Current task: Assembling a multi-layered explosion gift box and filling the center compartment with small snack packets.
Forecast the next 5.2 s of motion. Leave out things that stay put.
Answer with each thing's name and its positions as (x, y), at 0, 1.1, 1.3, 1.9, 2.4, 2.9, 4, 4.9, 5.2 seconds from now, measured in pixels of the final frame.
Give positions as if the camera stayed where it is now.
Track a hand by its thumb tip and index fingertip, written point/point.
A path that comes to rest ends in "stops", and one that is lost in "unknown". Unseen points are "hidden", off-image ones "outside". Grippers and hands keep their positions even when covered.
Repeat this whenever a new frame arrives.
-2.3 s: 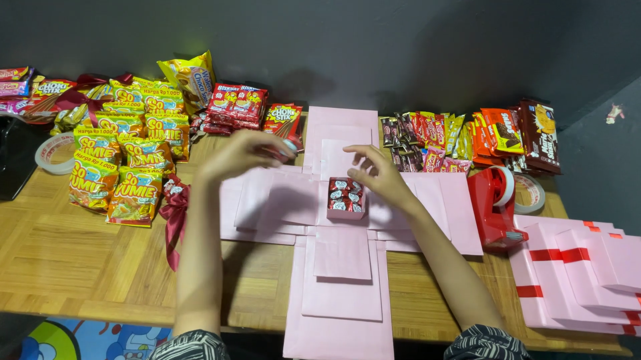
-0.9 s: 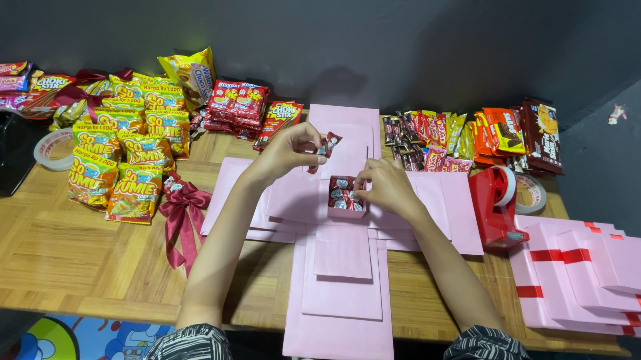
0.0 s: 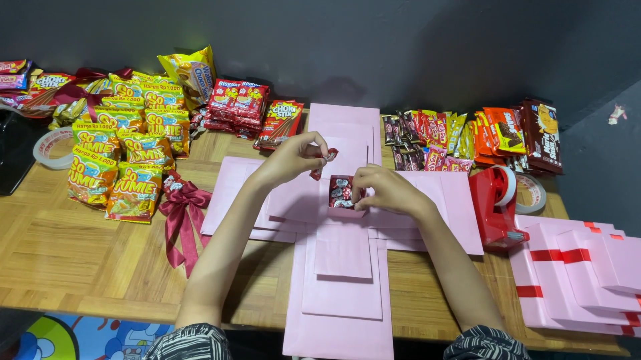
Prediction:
small red candy packets: (325, 159) (326, 164) (325, 166) (323, 177) (334, 180) (347, 184) stops
left hand: (325, 166)/(328, 154) (323, 171)/(329, 155) (323, 174)/(331, 155) (325, 183)/(337, 163) (337, 181)/(346, 145) (341, 189)/(355, 154) (338, 209)/(341, 203) (337, 210)/(340, 194) (332, 214)/(341, 195)
right hand: (357, 210)/(359, 202) (357, 199)/(357, 193) (353, 199)/(363, 196) (352, 187)/(345, 183) (341, 184)/(341, 163) (352, 180)/(350, 173) (367, 204)/(355, 200) (363, 198)/(350, 187) (374, 207)/(357, 202)

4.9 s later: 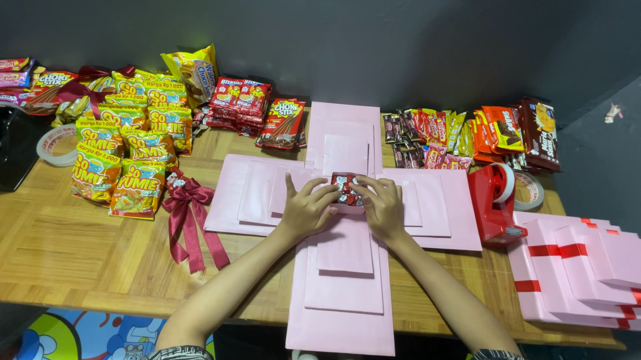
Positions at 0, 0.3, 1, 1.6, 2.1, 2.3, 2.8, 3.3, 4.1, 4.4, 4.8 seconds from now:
small pink box lid: (623, 256) (623, 256) (623, 256) (623, 256) (623, 256) (623, 256) (623, 256) (628, 261) (606, 248) (511, 188) (350, 169)
left hand: (337, 207)/(340, 191) (333, 210)/(341, 192) (335, 211)/(339, 201) (340, 220)/(345, 195) (337, 220)/(343, 201) (338, 219)/(342, 201) (349, 217)/(341, 179) (342, 211)/(331, 171) (339, 208)/(326, 170) (338, 216)/(320, 164) (339, 218)/(324, 164)
right hand: (363, 195)/(350, 185) (374, 204)/(357, 199) (366, 204)/(352, 196) (368, 195)/(353, 182) (376, 200)/(360, 198) (369, 203)/(359, 206) (394, 193)/(385, 185) (639, 271)/outside (594, 255)/(613, 228) (508, 205)/(531, 174) (347, 176)/(351, 159)

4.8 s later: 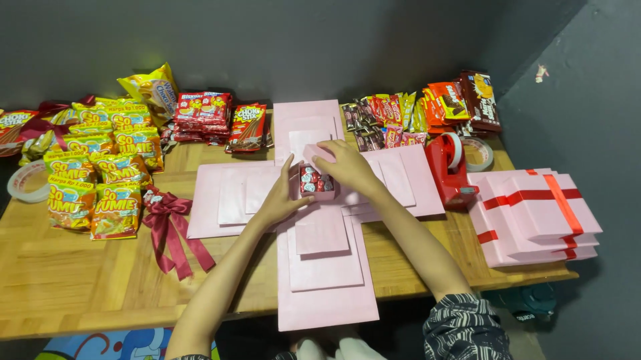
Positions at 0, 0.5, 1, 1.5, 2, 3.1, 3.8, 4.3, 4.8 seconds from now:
small pink box lid: (319, 156) (312, 162) (315, 166) (321, 170) stops
left hand: (315, 201)/(293, 155) (315, 191)/(298, 157) (312, 190)/(300, 156) (311, 196)/(304, 160) (305, 188)/(303, 161) (301, 195)/(312, 169) (305, 192)/(310, 162) (306, 192)/(310, 164) (298, 189)/(305, 161)
right hand: (314, 161)/(317, 146) (299, 154)/(309, 154) (315, 164)/(319, 153) (327, 181)/(329, 154) (325, 189)/(324, 158) (327, 199)/(321, 169) (328, 194)/(321, 169) (333, 183)/(324, 164) (332, 184)/(324, 168)

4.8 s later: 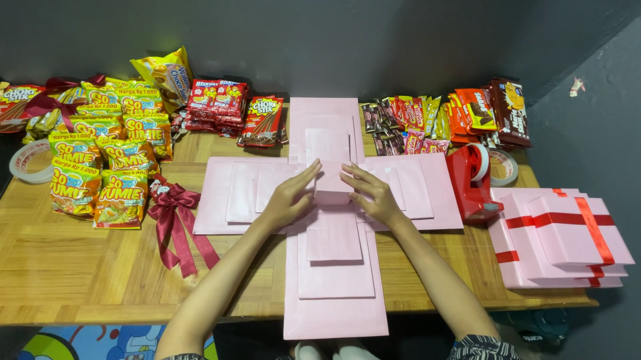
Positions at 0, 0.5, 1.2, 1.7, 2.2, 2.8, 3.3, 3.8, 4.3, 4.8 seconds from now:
pink snack bar packet: (413, 143) (413, 143) (413, 143) (413, 143) (413, 143) (413, 143) (412, 145) (413, 141) (388, 163) (349, 203)
left hand: (310, 195)/(320, 166) (318, 199)/(324, 169) (326, 193)/(324, 168) (325, 193)/(319, 167) (321, 187)/(315, 163) (327, 193)/(330, 171) stops
right hand: (347, 193)/(339, 175) (326, 195)/(320, 173) (340, 191)/(342, 167) (336, 191)/(340, 163) (340, 190)/(347, 161) (341, 189)/(351, 158) (419, 141)/(421, 140) (407, 146)/(418, 150) (387, 153)/(400, 142) (344, 226)/(351, 198)

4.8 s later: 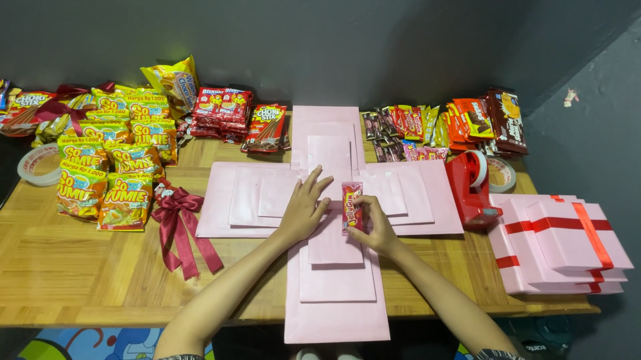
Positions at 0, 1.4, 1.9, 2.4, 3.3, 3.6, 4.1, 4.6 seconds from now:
pink snack bar packet: (352, 207) (334, 244) (333, 244) stops
bunch of pink snack packets: (427, 153) (427, 153) (427, 153) (427, 153) (421, 153) (416, 153) (471, 105) (430, 119)
left hand: (329, 197)/(332, 177) (335, 239)/(336, 231) (335, 236)/(343, 220) (402, 245)/(367, 181) (382, 220)/(368, 181) (385, 223)/(371, 182) (415, 244)/(414, 211) (419, 248)/(415, 212)
right hand: (346, 230)/(353, 203) (420, 173)/(430, 169) (436, 155)/(448, 144) (408, 131)/(399, 122) (412, 163)/(425, 150) (418, 156)/(418, 149) (461, 117)/(473, 95) (427, 129)/(432, 108)

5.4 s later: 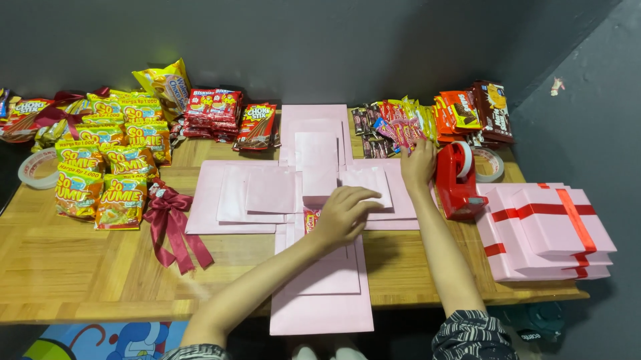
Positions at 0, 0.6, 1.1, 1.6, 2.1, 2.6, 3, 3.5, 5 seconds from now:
pink snack bar packet: (412, 143) (428, 128) (329, 228) (330, 234) (332, 234) (332, 233) stops
left hand: (366, 213)/(380, 206) (310, 199)/(320, 201) (302, 187)/(309, 197) (304, 232)/(303, 216) (306, 229)/(313, 213) (311, 240)/(314, 215) (314, 242)/(316, 213) (317, 245)/(316, 212) (305, 220)/(305, 216)
right hand: (402, 149)/(413, 143) (418, 141)/(421, 145) (335, 260)/(326, 234) (334, 232)/(327, 224) (329, 242)/(326, 220) (327, 246)/(328, 219) (326, 248)/(326, 216) (326, 246)/(328, 210) (480, 192)/(482, 196)

